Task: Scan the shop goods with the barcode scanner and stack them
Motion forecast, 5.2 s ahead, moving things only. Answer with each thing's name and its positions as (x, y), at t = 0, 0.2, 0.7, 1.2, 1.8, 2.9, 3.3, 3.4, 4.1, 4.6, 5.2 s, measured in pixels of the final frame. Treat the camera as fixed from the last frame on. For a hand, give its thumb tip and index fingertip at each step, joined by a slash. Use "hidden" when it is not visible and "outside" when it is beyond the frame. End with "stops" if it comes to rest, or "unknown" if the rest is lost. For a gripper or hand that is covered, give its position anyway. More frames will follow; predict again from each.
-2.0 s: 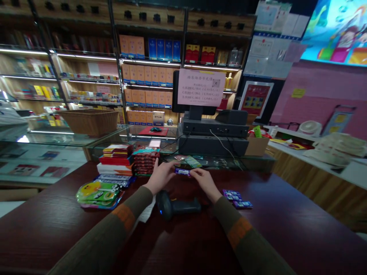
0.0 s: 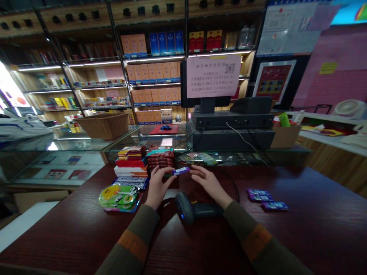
black barcode scanner: (195, 209) (195, 209) (191, 204) (186, 200) (192, 204) stops
purple gum pack: (181, 171) (174, 169) (164, 170) (170, 172) (169, 172) (170, 175) (169, 182) (169, 184) (167, 186) (164, 182) (164, 182)
left hand: (175, 176)/(174, 171) (168, 174)/(165, 169) (160, 175)/(154, 171) (164, 177)/(156, 172) (163, 177)/(155, 171) (164, 180)/(162, 173) (160, 186)/(163, 184) (160, 187)/(163, 186) (159, 187)/(160, 188) (156, 184)/(160, 184) (155, 183)/(160, 182)
right hand: (192, 176)/(190, 167) (193, 206)/(187, 184) (200, 215)/(192, 198) (194, 210)/(187, 197) (199, 219)/(193, 203) (178, 175)/(178, 173) (177, 185)/(174, 182) (177, 187)/(174, 184) (174, 186)/(170, 186) (175, 183)/(169, 182) (181, 182)/(173, 180)

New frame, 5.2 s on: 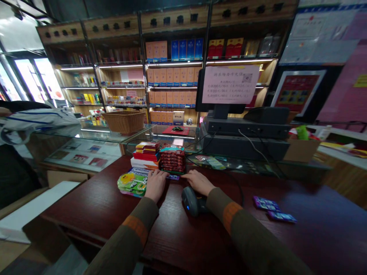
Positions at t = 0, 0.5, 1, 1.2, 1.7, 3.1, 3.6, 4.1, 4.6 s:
purple gum pack: (265, 201) (265, 201) (265, 201) (265, 201) (265, 201) (227, 176) (202, 176) (183, 175) (175, 175)
left hand: (166, 177)/(170, 176) (179, 173)/(183, 173) (218, 172)/(219, 174) (231, 177)/(232, 179) (259, 197)/(256, 194) (219, 175)/(221, 171) (196, 175)/(199, 172) (175, 176)/(178, 173) (167, 176)/(170, 173)
right hand: (188, 179)/(181, 177) (210, 180)/(200, 177) (250, 184)/(239, 180) (263, 188)/(252, 183) (281, 201)/(269, 197) (236, 182)/(232, 177) (209, 180)/(206, 177) (200, 188)/(196, 181) (205, 219)/(199, 197)

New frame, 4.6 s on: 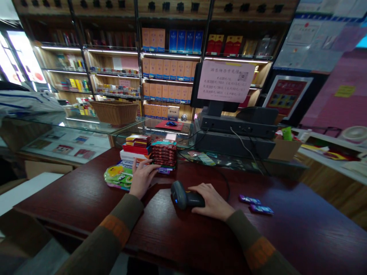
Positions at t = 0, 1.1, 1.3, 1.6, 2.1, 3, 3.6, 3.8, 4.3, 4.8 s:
purple gum pack: (165, 169) (165, 168) (165, 168) (165, 169) (165, 169) (164, 172) (163, 176) stops
left hand: (157, 169)/(160, 167) (157, 169)/(159, 166) (157, 169)/(159, 166) (157, 169)/(159, 166) (158, 170)/(161, 167) (157, 171)/(159, 170) (156, 175)/(158, 178) (155, 175)/(159, 177) (154, 173)/(159, 172) (174, 169)/(179, 168)
right hand: (192, 212)/(188, 191) (192, 204)/(188, 190) (194, 208)/(190, 191) (199, 212)/(194, 196) (191, 178)/(187, 177) (172, 164)/(168, 168) (165, 164)/(163, 175) (164, 164)/(161, 174) (173, 163)/(170, 169) (203, 167)/(199, 170)

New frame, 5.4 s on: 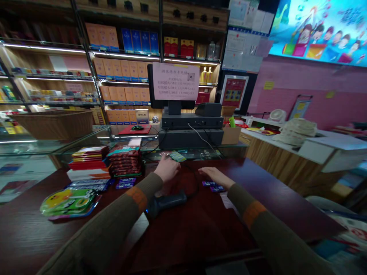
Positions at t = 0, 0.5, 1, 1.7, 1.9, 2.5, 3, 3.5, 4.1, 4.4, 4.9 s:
purple gum pack: (209, 183) (209, 183) (211, 183) (197, 172) (188, 168) (162, 167) (145, 170) (139, 173) (136, 176) (128, 174) (126, 173)
left hand: (177, 170)/(179, 170) (201, 181)/(200, 177) (205, 184)/(203, 181) (191, 171)/(189, 171) (181, 169)/(181, 168) (154, 170)/(157, 167) (136, 174)/(139, 170) (132, 178)/(135, 173) (127, 182)/(133, 173) (119, 180)/(125, 171) (116, 179)/(121, 169)
right hand: (200, 169)/(197, 171) (215, 177)/(211, 176) (218, 185)/(215, 181) (204, 176)/(202, 172) (195, 172)/(194, 168) (169, 170)/(168, 164) (152, 170)/(152, 168) (145, 172)/(146, 171) (142, 174)/(143, 175) (152, 178)/(150, 176) (167, 215)/(160, 199)

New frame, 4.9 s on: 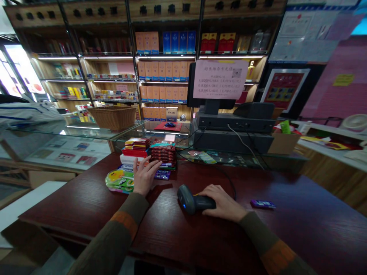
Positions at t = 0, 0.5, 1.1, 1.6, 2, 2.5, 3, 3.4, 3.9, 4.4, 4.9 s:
black barcode scanner: (194, 201) (191, 193) (188, 191) (189, 197) (191, 201) stops
left hand: (157, 169)/(163, 161) (159, 170)/(164, 163) (159, 170)/(164, 164) (159, 170)/(164, 164) (158, 169)/(162, 163) (158, 169)/(164, 164) (160, 169)/(165, 165) (159, 168)/(161, 164) (154, 170)/(158, 164) (151, 173)/(157, 164) (151, 173)/(156, 165)
right hand: (203, 215)/(196, 198) (200, 203)/(192, 186) (196, 201)/(190, 188) (197, 206)/(190, 189) (198, 216)/(192, 195) (182, 173)/(179, 170) (172, 171)/(174, 166) (171, 169)/(174, 164) (171, 170)/(173, 168) (171, 172)/(170, 171) (171, 172)/(169, 171)

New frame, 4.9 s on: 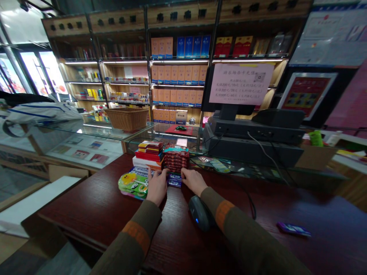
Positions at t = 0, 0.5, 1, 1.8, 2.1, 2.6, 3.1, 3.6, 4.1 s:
purple gum pack: (294, 230) (294, 230) (294, 230) (294, 230) (294, 230) (294, 230) (299, 229) (279, 209) (237, 190)
left hand: (164, 179)/(169, 171) (164, 179)/(170, 171) (170, 178)/(177, 171) (213, 183)/(219, 179) (241, 196)/(246, 192) (278, 226)/(280, 215) (289, 229)/(291, 221) (269, 206)/(275, 201) (228, 186)/(231, 184)
right hand: (184, 179)/(182, 179) (186, 180)/(184, 179) (198, 182)/(197, 179) (251, 202)/(244, 192) (274, 213)/(265, 202) (304, 232)/(289, 217) (313, 237)/(296, 221) (289, 217)/(278, 204) (244, 195)/(237, 188)

